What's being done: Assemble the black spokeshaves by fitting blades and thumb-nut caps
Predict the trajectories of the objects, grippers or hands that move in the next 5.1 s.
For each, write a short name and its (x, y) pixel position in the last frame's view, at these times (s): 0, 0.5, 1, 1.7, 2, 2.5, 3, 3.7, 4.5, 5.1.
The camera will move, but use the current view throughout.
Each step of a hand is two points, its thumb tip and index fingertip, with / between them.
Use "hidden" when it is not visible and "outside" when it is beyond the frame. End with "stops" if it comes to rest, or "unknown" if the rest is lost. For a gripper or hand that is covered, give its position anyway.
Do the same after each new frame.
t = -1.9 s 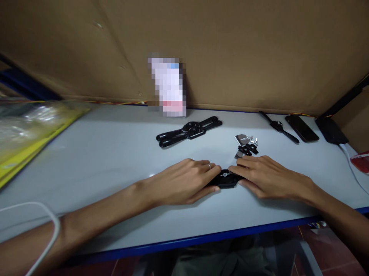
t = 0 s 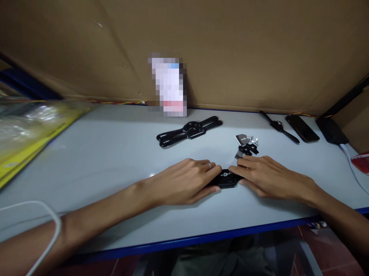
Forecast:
black spokeshave: (226, 179) (226, 179) (226, 179) (263, 172) (286, 160) (284, 143) (273, 129) (269, 127) stops
black spokeshave: (196, 133) (196, 133) (196, 133) (196, 133) (196, 133) (196, 133) (197, 131) (211, 146) (236, 183) (234, 182)
slotted steel blade: (240, 155) (240, 155) (240, 155) (240, 155) (240, 155) (240, 155) (240, 155) (243, 149) (245, 144) (249, 146)
black blade cap: (252, 148) (252, 148) (252, 148) (252, 148) (252, 148) (252, 148) (252, 148) (256, 142) (236, 150) (236, 150)
black blade cap: (245, 150) (245, 150) (245, 150) (245, 150) (245, 150) (245, 150) (245, 150) (248, 143) (229, 160) (229, 160)
left hand: (220, 187)/(211, 180) (221, 187)/(211, 180) (220, 186)/(212, 180) (224, 184)/(217, 173) (223, 183)/(215, 175) (219, 172)/(214, 168) (190, 138)/(194, 127) (203, 151)/(208, 144) (219, 182)/(216, 178) (220, 183)/(226, 170)
right hand: (246, 177)/(234, 175) (246, 178)/(234, 175) (246, 177)/(233, 175) (281, 166)/(274, 172) (298, 155)/(293, 158) (297, 149)/(296, 151) (275, 130)/(274, 130) (252, 145)/(249, 136) (251, 143)/(249, 141) (251, 150)/(251, 142)

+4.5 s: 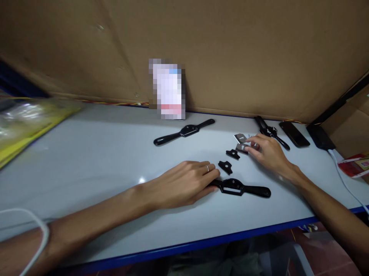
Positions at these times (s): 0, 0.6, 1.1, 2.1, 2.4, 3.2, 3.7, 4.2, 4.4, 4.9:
slotted steel blade: (242, 148) (246, 150) (232, 175) (229, 185) (230, 185) (230, 185) (230, 185) hidden hidden hidden
black blade cap: (233, 154) (233, 154) (233, 154) (233, 154) (233, 154) (233, 153) (235, 156) (228, 184) stops
left hand: (216, 186)/(213, 181) (216, 186)/(222, 174) (218, 187)/(208, 187) (217, 191)/(210, 186) (217, 191)/(211, 186) (216, 191)/(210, 187) stops
right hand: (247, 147)/(245, 145) (247, 154)/(247, 147) (232, 173)/(238, 176) (229, 178)/(232, 184) (230, 177)/(232, 184) (236, 155)/(237, 153) (239, 153)/(243, 157) (232, 182)/(238, 188) (241, 158)/(250, 165) (257, 140)/(260, 142)

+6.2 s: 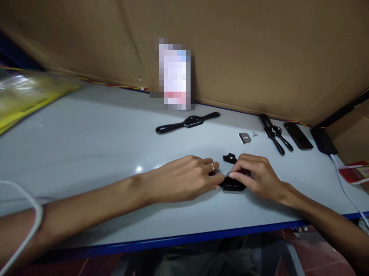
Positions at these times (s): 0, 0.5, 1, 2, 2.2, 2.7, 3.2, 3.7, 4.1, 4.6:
right hand: (230, 173)/(235, 179) (230, 174)/(234, 179) (233, 170)/(236, 179) (233, 172)/(235, 179) (232, 179)/(243, 192) (232, 174)/(234, 184) (237, 169)/(242, 181) (248, 186)/(226, 169) (248, 183)/(227, 170) (247, 179)/(244, 184)

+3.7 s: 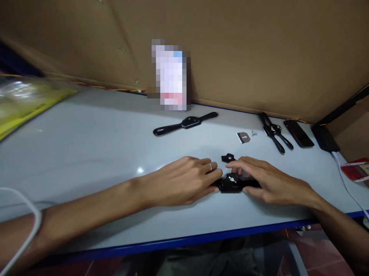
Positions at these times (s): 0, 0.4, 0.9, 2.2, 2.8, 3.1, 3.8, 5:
left hand: (216, 187)/(211, 181) (217, 186)/(210, 181) (216, 186)/(210, 182) (213, 181)/(212, 182) (218, 183)/(211, 182) (217, 185)/(210, 183) (216, 184)/(209, 183) (209, 178)/(213, 182)
right hand: (247, 186)/(225, 170) (247, 183)/(226, 170) (246, 179)/(243, 183) (244, 176)/(227, 177) (245, 180)/(234, 187) (245, 175)/(236, 180) (244, 179)/(238, 186) (250, 183)/(245, 186)

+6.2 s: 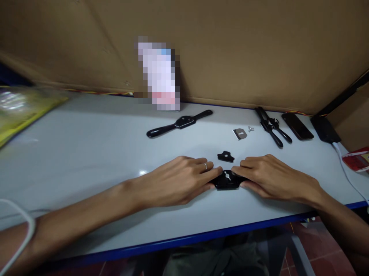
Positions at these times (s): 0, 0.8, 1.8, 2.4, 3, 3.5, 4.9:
left hand: (213, 184)/(218, 175) (207, 177)/(209, 181) (213, 182)/(208, 180) (207, 177)/(206, 182) (209, 178)/(208, 182) (210, 179)/(207, 181) (212, 179)/(205, 183)
right hand: (243, 182)/(236, 177) (238, 170)/(223, 173) (237, 171)/(227, 173) (236, 170)/(228, 173) (234, 174)/(234, 173) (234, 175)/(226, 174) (227, 181)/(225, 175)

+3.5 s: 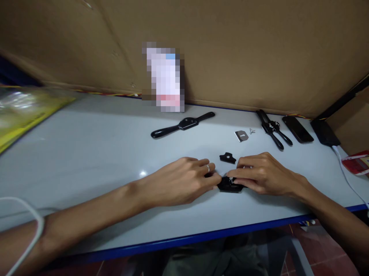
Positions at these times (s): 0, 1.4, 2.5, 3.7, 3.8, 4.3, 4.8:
black spokeshave: (230, 185) (226, 184) (271, 154) (273, 143) stops
black spokeshave: (188, 123) (188, 123) (190, 123) (193, 122) (193, 122) (194, 124) (217, 145)
silver thumb screw: (253, 131) (253, 131) (253, 131) (244, 118) (244, 117) (224, 139) (224, 139)
left hand: (212, 180)/(209, 183) (214, 181)/(207, 184) (187, 132)/(187, 121) (179, 131)/(189, 126) (178, 131)/(189, 126) (177, 136)/(190, 126) (198, 152)/(216, 139)
right hand: (236, 177)/(228, 176) (228, 183)/(227, 177) (270, 151)/(275, 152) (246, 120)/(246, 114) (241, 119)/(241, 113) (245, 132)/(242, 135) (264, 117)/(258, 119)

